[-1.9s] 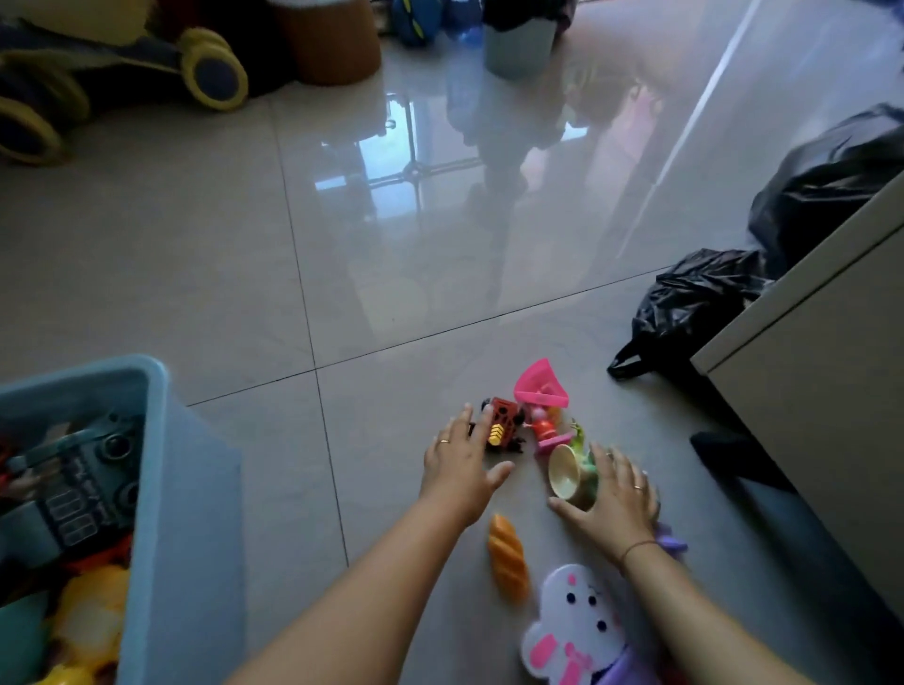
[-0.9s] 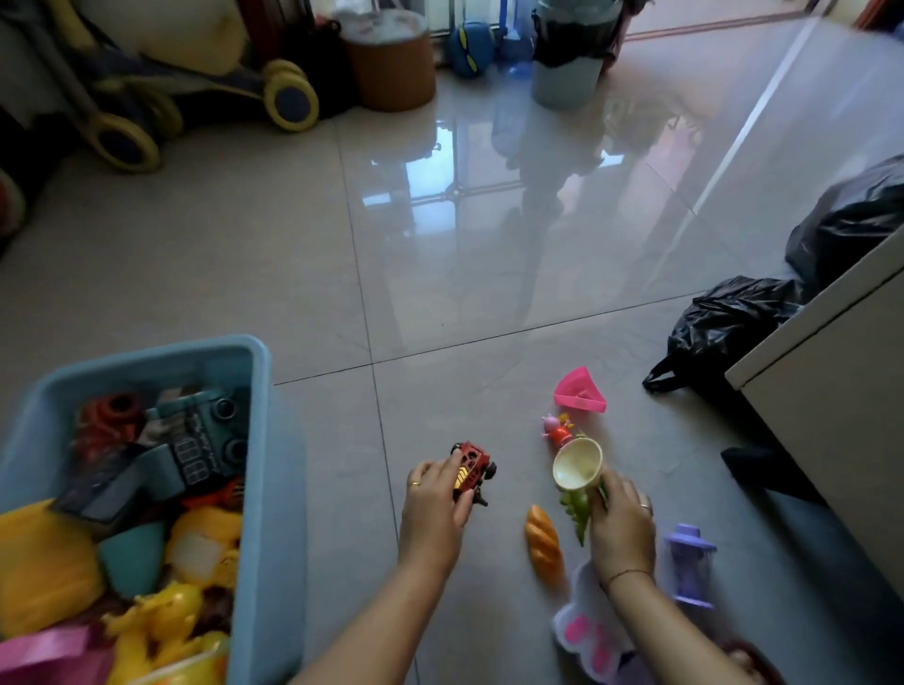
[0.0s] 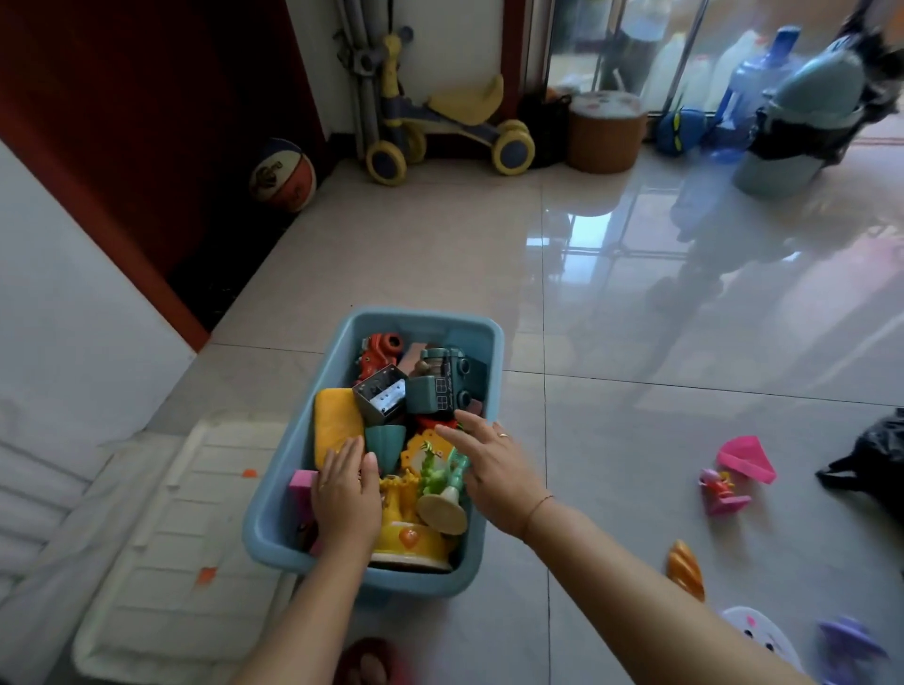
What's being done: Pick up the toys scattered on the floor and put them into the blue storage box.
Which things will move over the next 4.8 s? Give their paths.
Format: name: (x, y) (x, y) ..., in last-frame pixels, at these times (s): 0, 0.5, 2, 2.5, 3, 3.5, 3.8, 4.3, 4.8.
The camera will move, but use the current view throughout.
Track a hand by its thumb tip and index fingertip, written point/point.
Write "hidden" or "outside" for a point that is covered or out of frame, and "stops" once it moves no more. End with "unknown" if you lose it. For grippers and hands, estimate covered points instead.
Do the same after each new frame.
toy bread loaf: (685, 571) (685, 571) (523, 405) (387, 460) stops
pink pig figure in red dress: (722, 490) (722, 490) (592, 431) (508, 432) (427, 433) stops
pink wedge-shaped toy: (746, 458) (746, 458) (746, 458) (746, 458) (746, 458) (738, 465) (740, 497) (688, 475) (456, 386)
white bunny-shaped toy: (760, 638) (760, 638) (760, 638) (760, 638) (760, 638) (759, 647) (681, 578) (625, 516) (365, 352)
left hand: (370, 448)/(360, 435) (405, 429)/(368, 413) (552, 408)/(521, 384) (494, 406)/(445, 370) (746, 597)/(704, 537) outside/(783, 656) (694, 649)/(676, 561) (650, 573)/(613, 464) (400, 389)/(345, 312)
right hand: (461, 455)/(434, 416) (471, 457)/(466, 417) (586, 434)/(607, 409) (533, 432)/(547, 398) (728, 461)/(755, 425) (715, 471)/(727, 446) (721, 506)/(724, 482) (670, 473)/(685, 448) (442, 399)/(446, 359)

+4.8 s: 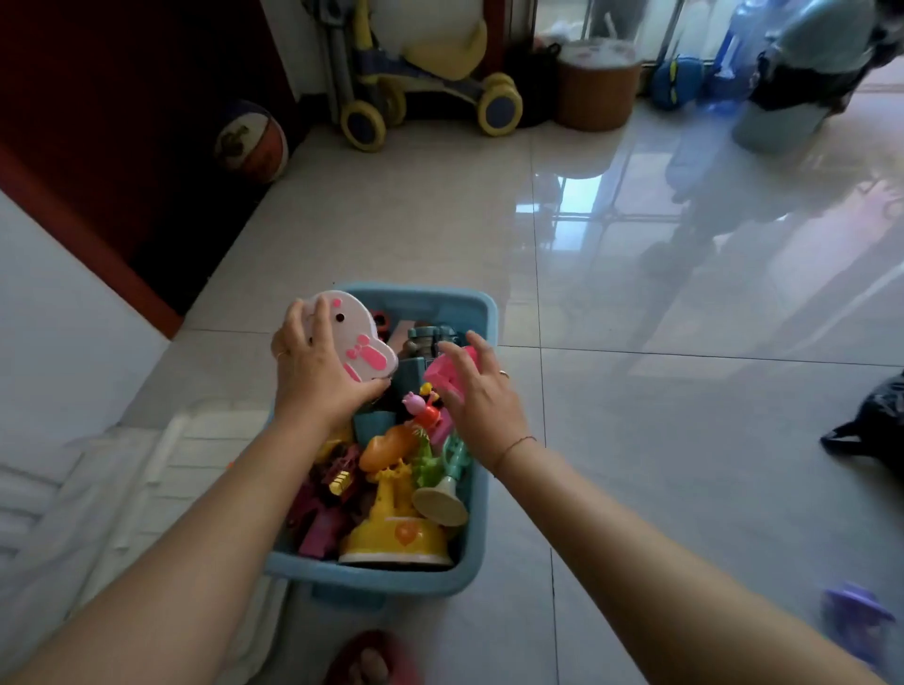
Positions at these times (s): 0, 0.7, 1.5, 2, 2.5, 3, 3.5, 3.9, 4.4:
pink wedge-shaped toy: (451, 370) (455, 389) (467, 392) stops
white bunny-shaped toy: (349, 336) (384, 325) stops
purple block: outside outside outside outside (751, 682) (572, 420) (275, 469) (290, 487) (311, 488)
purple lantern-shaped toy: (857, 621) (857, 621) (857, 621) (860, 615) (834, 566) (660, 385) (386, 397) (374, 400) (381, 392)
left hand: (389, 376)/(323, 292) (408, 346)/(399, 309) (748, 529)/(705, 450) outside/(785, 643) (727, 678)/(722, 633) (600, 450)/(558, 372) (303, 484)/(214, 465) (298, 506)/(233, 493) (278, 468)/(279, 439)
right hand: (437, 385)/(439, 340) (434, 405)/(449, 363) (772, 508)/(819, 475) (817, 610)/(862, 578) (803, 573)/(840, 532) (633, 389)/(677, 337) (365, 413)/(392, 344) (367, 440)/(385, 377) (372, 458)/(382, 405)

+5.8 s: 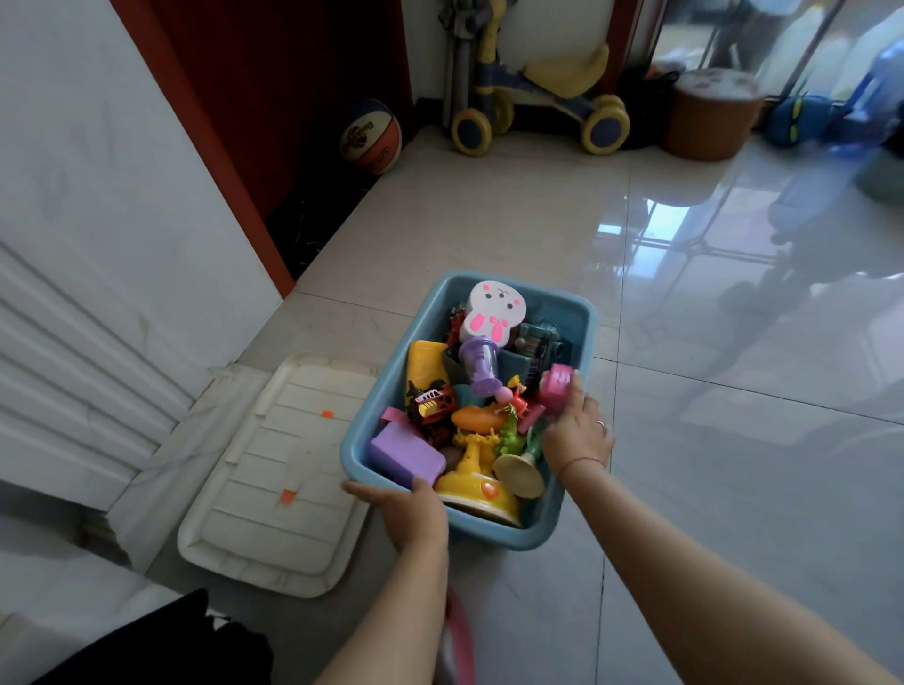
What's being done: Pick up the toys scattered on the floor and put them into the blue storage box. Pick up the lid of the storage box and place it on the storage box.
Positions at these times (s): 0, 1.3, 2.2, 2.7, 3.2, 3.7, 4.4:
blue storage box: (475, 407) (543, 417) stops
white lid with orange handle: (287, 470) (287, 470) (310, 456) (298, 436) (303, 300) (495, 276) (593, 345)
left hand: (416, 483)/(345, 484) (384, 338)/(348, 335) (245, 455)/(218, 471) (221, 402)/(192, 451) (176, 290)/(173, 318) (420, 198)/(419, 181) (574, 346)/(589, 285)
right hand: (550, 419)/(578, 371) (501, 361)/(529, 327) (326, 480)/(366, 440) (304, 438)/(360, 400) (349, 316)/(400, 278) (630, 233)/(604, 251) (783, 178)/(741, 242)

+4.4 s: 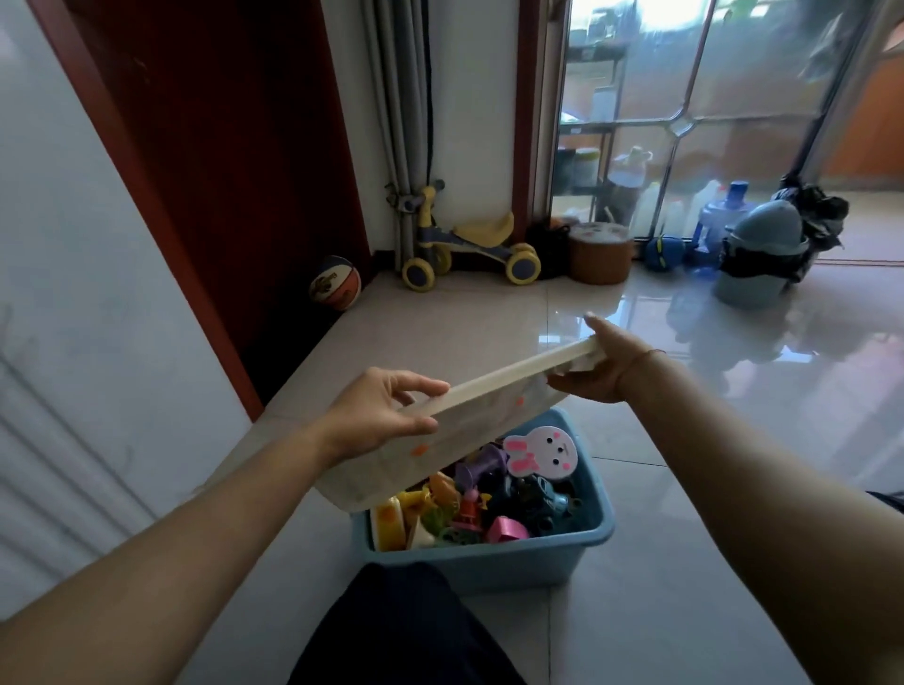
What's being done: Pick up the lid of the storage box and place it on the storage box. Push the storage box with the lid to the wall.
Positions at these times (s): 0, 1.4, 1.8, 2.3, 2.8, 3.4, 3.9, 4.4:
white lid with orange handle: (459, 421) (475, 455) (478, 474) stops
left hand: (442, 421)/(451, 384) (372, 446)/(363, 447) (368, 471)/(354, 462) (373, 461)/(348, 476) (373, 461)/(362, 488) (373, 460)/(364, 472) (373, 457)/(367, 472) (371, 458)/(355, 474)
right hand: (571, 313)/(568, 350) (583, 423)/(586, 445) (595, 461)/(594, 470) (574, 437)/(582, 457) (575, 446)/(588, 474) (571, 431)/(573, 444) (578, 428)/(586, 452) (585, 440)/(590, 454)

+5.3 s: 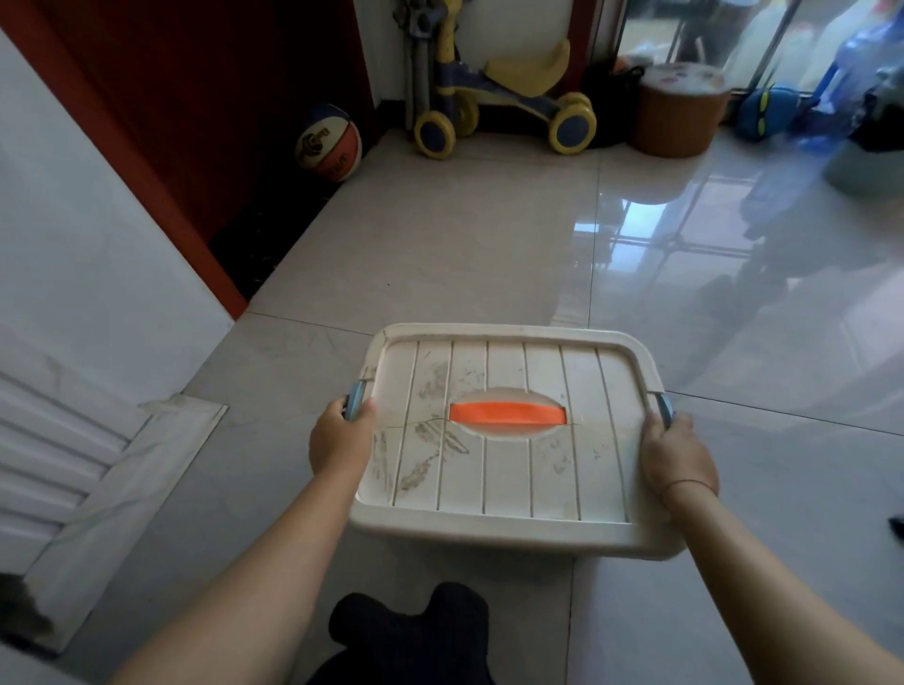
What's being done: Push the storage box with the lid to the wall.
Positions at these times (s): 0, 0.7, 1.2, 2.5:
blue storage box: (511, 466) (454, 460) (208, 491) (146, 478)
white lid with orange handle: (508, 428) (456, 418) (228, 457) (161, 448)
left hand: (369, 396)/(362, 407) (313, 450)/(308, 471) (128, 594)/(194, 595) (153, 542)/(197, 533)
right hand: (657, 409)/(665, 427) (596, 401)/(599, 405) (376, 387)/(380, 386) (260, 396)/(312, 351)

